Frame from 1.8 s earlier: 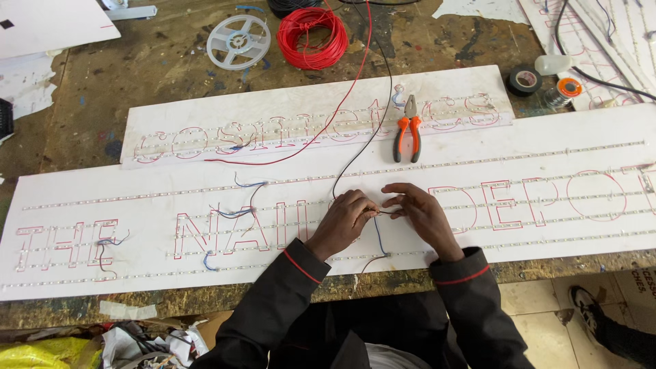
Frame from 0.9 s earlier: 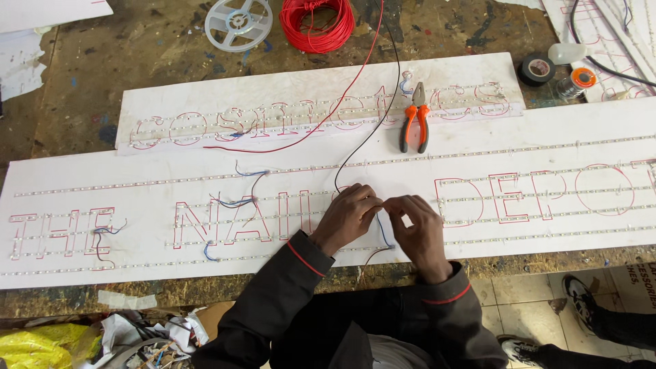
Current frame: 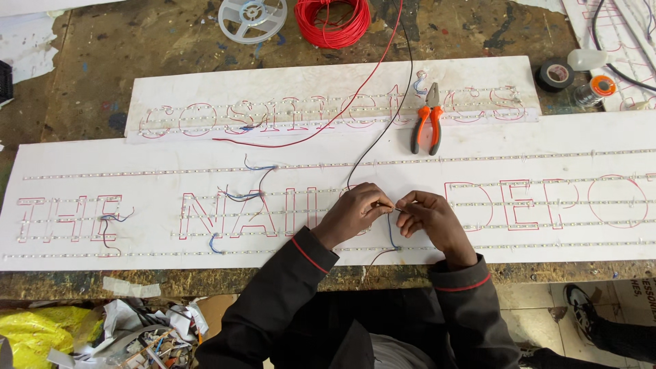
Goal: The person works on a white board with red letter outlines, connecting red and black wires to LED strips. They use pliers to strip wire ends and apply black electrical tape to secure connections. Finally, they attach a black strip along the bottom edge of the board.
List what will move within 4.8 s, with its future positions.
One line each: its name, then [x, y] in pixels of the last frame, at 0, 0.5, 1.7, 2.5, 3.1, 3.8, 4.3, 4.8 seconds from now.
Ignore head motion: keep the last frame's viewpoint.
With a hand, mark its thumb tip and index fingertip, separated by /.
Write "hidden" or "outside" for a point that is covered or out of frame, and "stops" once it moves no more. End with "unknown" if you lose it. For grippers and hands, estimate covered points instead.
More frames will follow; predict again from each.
right hand: [400, 203]/[398, 209] [388, 222]/[385, 219] [396, 206]/[393, 207] [387, 219]/[387, 218] [397, 201]/[394, 202] [393, 212]/[387, 207] [387, 214]/[380, 216] [388, 209]/[397, 214]

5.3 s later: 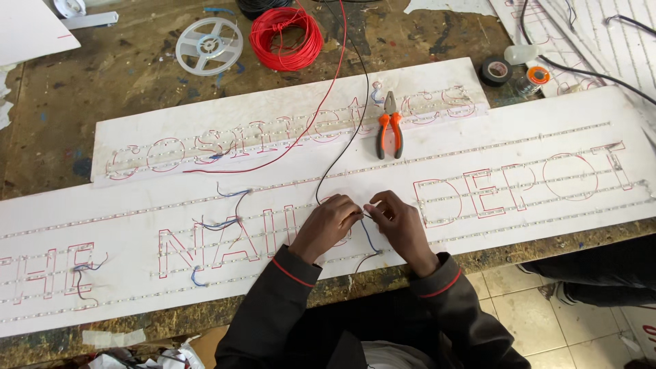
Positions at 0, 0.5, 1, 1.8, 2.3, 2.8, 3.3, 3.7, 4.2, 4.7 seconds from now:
left hand: [362, 216]/[359, 215] [353, 219]/[354, 219] [349, 219]/[356, 221] [355, 222]/[355, 226] [354, 220]/[356, 225] [350, 223]/[352, 227] [356, 227]/[359, 231] [355, 223]/[355, 229] [355, 220]/[357, 226] [331, 241]/[341, 238]
right hand: [367, 209]/[371, 206] [354, 223]/[353, 215] [362, 212]/[359, 225] [359, 226]/[360, 223] [359, 228]/[360, 222] [361, 223]/[358, 222] [368, 223]/[370, 233] [359, 227]/[359, 219] [367, 217]/[364, 231] [379, 218]/[374, 235]

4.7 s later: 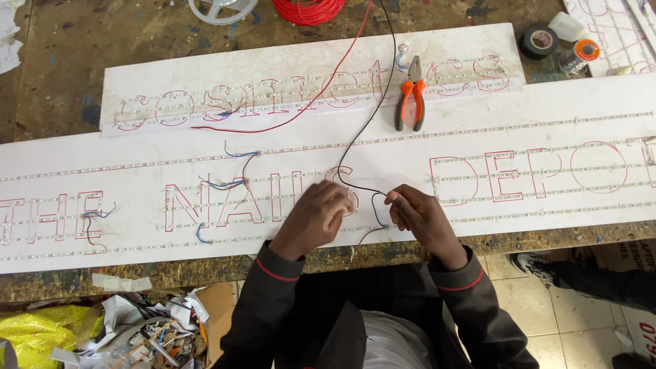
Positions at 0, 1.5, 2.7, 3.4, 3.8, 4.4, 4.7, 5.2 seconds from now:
long black wire: [374, 113] [376, 108] [368, 108] [341, 116] [336, 122] [343, 122] [350, 121] [307, 135]
left hand: [340, 211]/[350, 209] [362, 178]/[358, 175] [356, 173]/[356, 167] [359, 179]/[354, 176] [358, 181]/[357, 175] [358, 181]/[354, 176] [346, 165]/[338, 162] [338, 179]/[330, 179]
right hand: [392, 192]/[385, 209] [413, 194]/[415, 198] [405, 191]/[406, 204] [396, 192]/[408, 182] [393, 196]/[405, 182] [398, 193]/[402, 192] [402, 192]/[404, 194] [404, 191]/[404, 194]

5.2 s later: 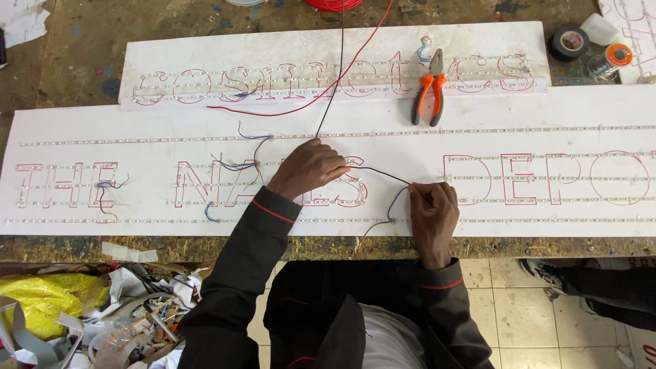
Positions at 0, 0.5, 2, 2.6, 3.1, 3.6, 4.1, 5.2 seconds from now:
long black wire: [321, 123] [299, 118] [264, 136] [269, 121] [270, 124] [275, 116] stops
long red wire: [351, 64] [351, 64] [351, 64] [351, 64] [351, 64] [312, 53] [411, 101] [431, 114]
left hand: [348, 169]/[340, 169] [333, 151]/[316, 152] [311, 142]/[286, 157] [311, 144]/[296, 119] [342, 141]/[336, 122] [297, 100]/[275, 70] [399, 127]/[399, 103] [301, 175]/[319, 172]
right hand: [414, 186]/[414, 189] [412, 186]/[413, 190] [408, 181]/[410, 185] [406, 187]/[409, 182] [409, 184]/[421, 170] [375, 158]/[381, 140] [360, 148]/[356, 133] [381, 123]/[378, 141]

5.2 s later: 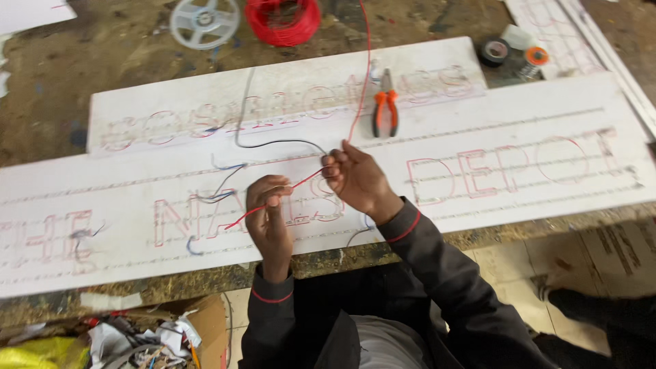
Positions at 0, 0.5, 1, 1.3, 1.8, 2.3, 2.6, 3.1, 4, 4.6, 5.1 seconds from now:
long red wire: [353, 127] [341, 116] [359, 85] [347, 70] [349, 74] [354, 84] [358, 83] [370, 88] [319, 75] [308, 70] [324, 99]
orange-handled pliers: [385, 100] [386, 99] [395, 114] [370, 123] [336, 153] [321, 157] [325, 152] [322, 149] [317, 125] [323, 113] [347, 118]
left hand: [273, 198]/[291, 193] [273, 177]/[270, 185] [263, 124]/[284, 133] [299, 119]/[305, 109] [282, 117]/[284, 104] [308, 126]/[306, 109] [308, 127]/[309, 112] [304, 130]/[309, 113] [272, 127]/[268, 109] [293, 112]/[291, 95] [256, 128]/[263, 111]
right hand: [344, 141]/[343, 158] [375, 114]/[387, 113] [400, 116]/[391, 124] [341, 157]/[350, 141] [338, 174]/[321, 164] [307, 165]/[301, 165] [312, 161]/[307, 168] [309, 158]/[306, 159] [310, 131]/[331, 125] [337, 110]/[339, 112] [334, 133]/[362, 126]

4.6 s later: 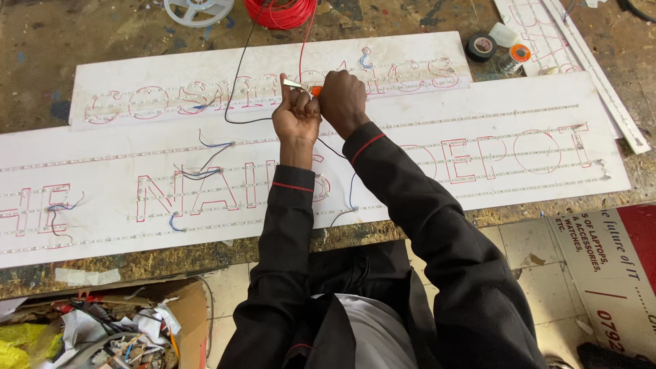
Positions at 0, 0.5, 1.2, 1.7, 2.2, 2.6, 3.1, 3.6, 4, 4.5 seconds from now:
long red wire: [303, 46] [318, 73] [315, 87] [318, 77] [307, 97] [298, 108] [284, 113] [287, 107] [292, 110] [279, 109]
orange-handled pliers: [316, 91] [340, 95] [367, 103] stops
short dark red lead wire: [337, 216] [337, 216] [338, 217] [358, 164] [353, 178] [353, 181] [354, 184] [352, 195] [353, 201] [357, 186]
left hand: [287, 89]/[285, 72] [250, 100]/[257, 85] [273, 138]/[273, 125] [360, 157]/[364, 147] [355, 166]/[371, 130] [348, 173]/[345, 178] [349, 177]/[352, 179] [354, 192]/[352, 192] [347, 195]/[349, 196] [347, 185]/[350, 180]
right hand: [330, 89]/[332, 92] [327, 110]/[354, 104] [346, 237]/[331, 219] [347, 184]/[344, 182] [348, 177]/[353, 171] [353, 175]/[361, 177] [358, 175]/[363, 177] [356, 186]/[359, 190] [353, 193]/[352, 202] [347, 192]/[345, 194]

